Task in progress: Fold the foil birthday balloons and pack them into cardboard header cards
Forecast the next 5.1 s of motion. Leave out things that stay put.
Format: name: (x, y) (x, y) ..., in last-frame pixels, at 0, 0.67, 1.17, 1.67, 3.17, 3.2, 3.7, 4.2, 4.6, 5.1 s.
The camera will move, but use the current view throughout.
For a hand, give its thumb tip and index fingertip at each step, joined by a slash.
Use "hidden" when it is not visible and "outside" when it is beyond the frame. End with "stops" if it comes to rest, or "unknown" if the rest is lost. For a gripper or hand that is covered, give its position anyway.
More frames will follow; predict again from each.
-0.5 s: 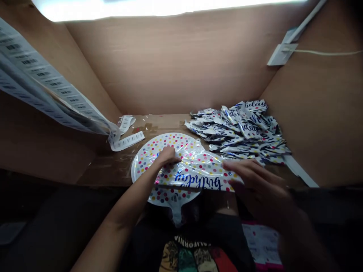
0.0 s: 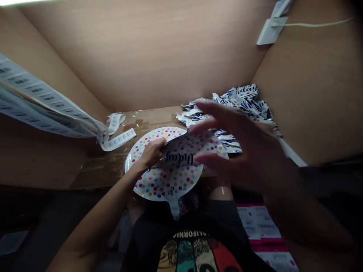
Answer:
polka-dot foil birthday balloon: (190, 153) (177, 166) (178, 168) (188, 190) (237, 98) (234, 103) hidden hidden hidden hidden
polka-dot foil birthday balloon: (162, 172) (162, 172) (162, 172) (162, 172) (156, 159) (156, 158) (150, 164) (151, 168) (146, 171) (163, 149)
left hand: (166, 149)/(167, 150) (154, 169)/(153, 171) (175, 164)/(174, 168) (172, 177)/(176, 175) (161, 184)/(160, 182) (161, 183)/(160, 182) (160, 170)/(158, 176) (156, 186)/(158, 188) (139, 171)/(142, 166) (145, 149)/(145, 145)
right hand: (197, 150)/(199, 106) (196, 162)/(200, 166) (199, 163)/(201, 160) unknown

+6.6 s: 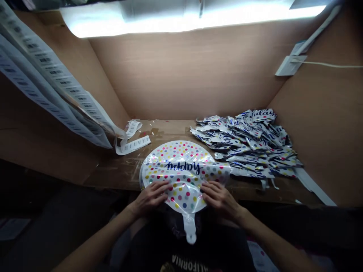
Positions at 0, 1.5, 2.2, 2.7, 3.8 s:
polka-dot foil birthday balloon: (185, 180) (191, 191) (194, 202) (256, 122) hidden
polka-dot foil birthday balloon: (176, 151) (176, 151) (176, 151) (179, 172) (179, 175)
left hand: (164, 199)/(167, 200) (189, 191)/(188, 193) (194, 186)/(189, 194) (176, 198)/(177, 191) (155, 162)/(150, 168)
right hand: (208, 198)/(202, 199) (203, 171)/(199, 166) (199, 189)/(196, 187) (266, 112)/(263, 114) (200, 152)/(199, 159)

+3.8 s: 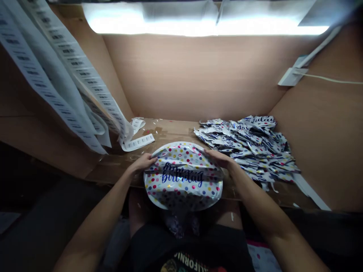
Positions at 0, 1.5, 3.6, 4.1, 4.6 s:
polka-dot foil birthday balloon: (183, 174) (204, 177) (201, 187) (204, 195) (267, 121)
polka-dot foil birthday balloon: hidden (185, 164) (185, 164) (185, 164) (178, 165)
left hand: (159, 159)/(154, 165) (186, 161)/(185, 163) (194, 186)/(195, 186) (197, 182)/(193, 189) (181, 175)/(185, 164)
right hand: (205, 152)/(203, 159) (226, 167)/(230, 151) (206, 183)/(201, 176) (203, 186)/(200, 187) (272, 118)/(283, 116)

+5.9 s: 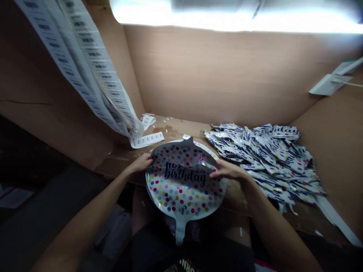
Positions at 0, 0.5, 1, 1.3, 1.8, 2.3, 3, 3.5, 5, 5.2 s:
polka-dot foil birthday balloon: (185, 166) (188, 158) (205, 183) (214, 191) (205, 190) (203, 183) (217, 204) (214, 206) hidden hidden
polka-dot foil birthday balloon: (185, 198) (185, 198) (185, 198) (185, 198) (185, 198) (185, 198) (185, 198) (185, 198) (187, 166) (188, 165)
left hand: (157, 159)/(157, 165) (176, 158)/(174, 150) (181, 153)/(175, 147) (199, 175)/(193, 172) (171, 192)/(176, 196) (190, 173)/(187, 167) (200, 185)/(198, 187) (210, 200)/(208, 195) (187, 189)/(185, 180) (183, 181)/(179, 182)
right hand: (208, 176)/(208, 172) (214, 159)/(215, 161) (242, 198)/(247, 202) (243, 195)/(248, 194) (225, 206)/(217, 206) (219, 185)/(221, 188) (219, 190)/(217, 189) (218, 202)/(211, 190) (199, 193)/(201, 188) (198, 191)/(201, 184)

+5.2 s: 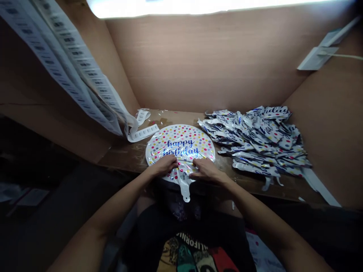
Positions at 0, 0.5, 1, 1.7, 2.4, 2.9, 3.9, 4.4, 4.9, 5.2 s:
polka-dot foil birthday balloon: (180, 152) (176, 152) (172, 151) (173, 141) (178, 142) (196, 164) (193, 162) (200, 155) (213, 185) (204, 172)
left hand: (177, 166)/(174, 168) (177, 155)/(174, 161) (151, 171)/(158, 169) (152, 142)/(152, 144) (163, 141)/(159, 136) (186, 157)/(181, 151) (172, 160)/(169, 162) (195, 164)/(194, 163) (192, 161)/(195, 164) (199, 177)/(198, 176)
right hand: (191, 173)/(194, 168) (194, 168)/(191, 164) (197, 176)/(192, 177) (202, 146)/(206, 149) (211, 147)/(209, 144) (229, 173)/(229, 169) (213, 164)/(215, 167) (213, 167)/(213, 166) (207, 165)/(211, 169) (212, 164)/(207, 160)

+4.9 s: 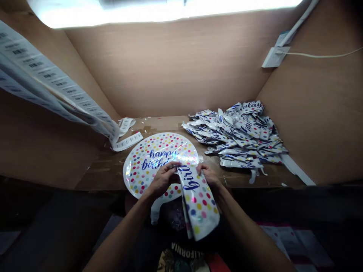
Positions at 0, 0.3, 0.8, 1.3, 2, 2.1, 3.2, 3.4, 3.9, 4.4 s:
polka-dot foil birthday balloon: (197, 196) (189, 184) (193, 194) (269, 104) hidden hidden hidden hidden hidden hidden
polka-dot foil birthday balloon: (160, 162) (160, 162) (160, 162) (158, 163) (163, 162) (161, 163) (164, 151) (164, 152) (188, 171) hidden
left hand: (178, 170)/(182, 172) (187, 185)/(188, 183) (189, 179)/(183, 189) (157, 187)/(158, 183) (167, 178)/(167, 172) (156, 184)/(163, 170) (143, 149)/(143, 145) (154, 154)/(153, 148) (168, 154)/(162, 148) unknown
right hand: (195, 170)/(200, 173) (199, 169)/(194, 164) (195, 181)/(193, 183) (264, 108)/(254, 114) (182, 168)/(182, 173) (182, 167)/(182, 171) (191, 147)/(193, 150) (191, 147)/(193, 149) (222, 174)/(225, 176) (213, 152)/(213, 136)

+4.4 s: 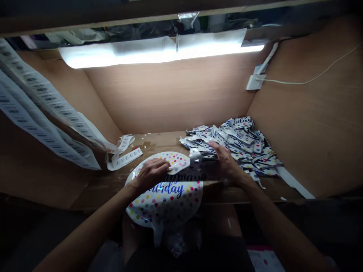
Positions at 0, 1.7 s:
right hand: (209, 166)/(208, 152) (199, 187)/(197, 188)

